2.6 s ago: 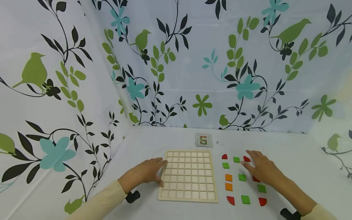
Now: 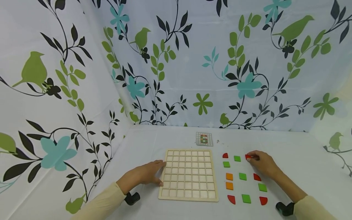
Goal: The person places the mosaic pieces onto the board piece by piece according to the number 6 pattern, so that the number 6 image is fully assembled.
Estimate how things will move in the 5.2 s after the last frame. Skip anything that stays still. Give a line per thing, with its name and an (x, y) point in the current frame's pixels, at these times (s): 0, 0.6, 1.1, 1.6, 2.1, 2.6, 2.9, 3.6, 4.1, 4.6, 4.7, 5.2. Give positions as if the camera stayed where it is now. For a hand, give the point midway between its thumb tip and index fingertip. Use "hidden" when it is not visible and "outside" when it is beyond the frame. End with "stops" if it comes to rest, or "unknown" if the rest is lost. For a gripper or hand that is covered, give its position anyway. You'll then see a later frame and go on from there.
red quarter-circle tile: (248, 157) (235, 153) (220, 154) (207, 155) (198, 156) (196, 157) stops
right hand: (244, 157) (231, 154) (216, 155) (202, 156) (194, 158) (192, 159) (190, 159) (192, 157) (222, 146) (236, 156) stops

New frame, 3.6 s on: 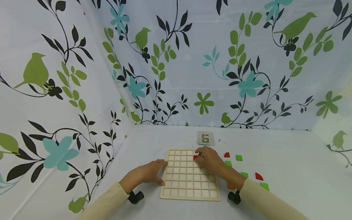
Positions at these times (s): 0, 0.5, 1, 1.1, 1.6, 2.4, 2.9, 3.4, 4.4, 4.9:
green square tile: (239, 158) (239, 158) (239, 158) (239, 158) (239, 158) (239, 157) (231, 153) (215, 153) (196, 156) (191, 157)
right hand: (193, 156) (223, 146) (238, 155) (238, 156) (236, 157) (235, 157) (228, 154) (212, 153) (193, 156) (188, 158)

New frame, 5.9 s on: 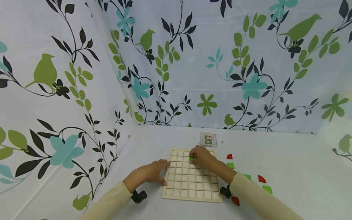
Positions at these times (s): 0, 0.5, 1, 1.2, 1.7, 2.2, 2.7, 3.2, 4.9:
red quarter-circle tile: (230, 157) (230, 157) (230, 157) (230, 157) (229, 157) (229, 157) (229, 157) (223, 154) (185, 158)
right hand: (187, 158) (202, 148) (223, 149) (227, 153) (226, 156) (226, 157) (226, 157) (219, 155) (183, 160)

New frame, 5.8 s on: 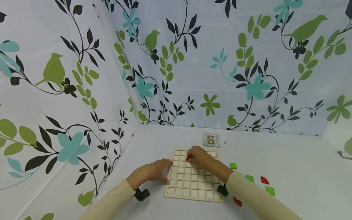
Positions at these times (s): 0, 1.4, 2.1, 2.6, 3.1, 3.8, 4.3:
green square tile: (233, 166) (233, 166) (233, 166) (233, 165) (233, 166) (224, 160) (209, 160)
right hand: (185, 161) (222, 153) (228, 165) (228, 166) (229, 166) (220, 160) (205, 160)

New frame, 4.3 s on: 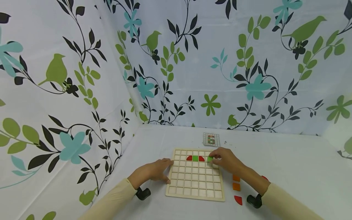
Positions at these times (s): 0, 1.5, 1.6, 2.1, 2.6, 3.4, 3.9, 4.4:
green square tile: (210, 159) (190, 163) stops
right hand: (206, 159) (187, 165) (185, 165) (185, 166) (184, 167) (209, 155) (230, 165) (233, 177)

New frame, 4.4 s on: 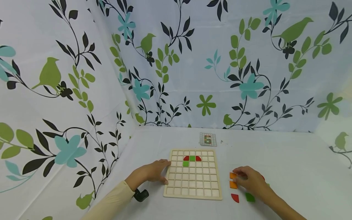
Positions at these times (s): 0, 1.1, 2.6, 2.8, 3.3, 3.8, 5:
orange square tile: (233, 175) (232, 175) (193, 169) (190, 170) (187, 169) stops
right hand: (229, 176) (228, 175) (190, 170) (186, 171) (184, 172) (182, 173) (204, 158)

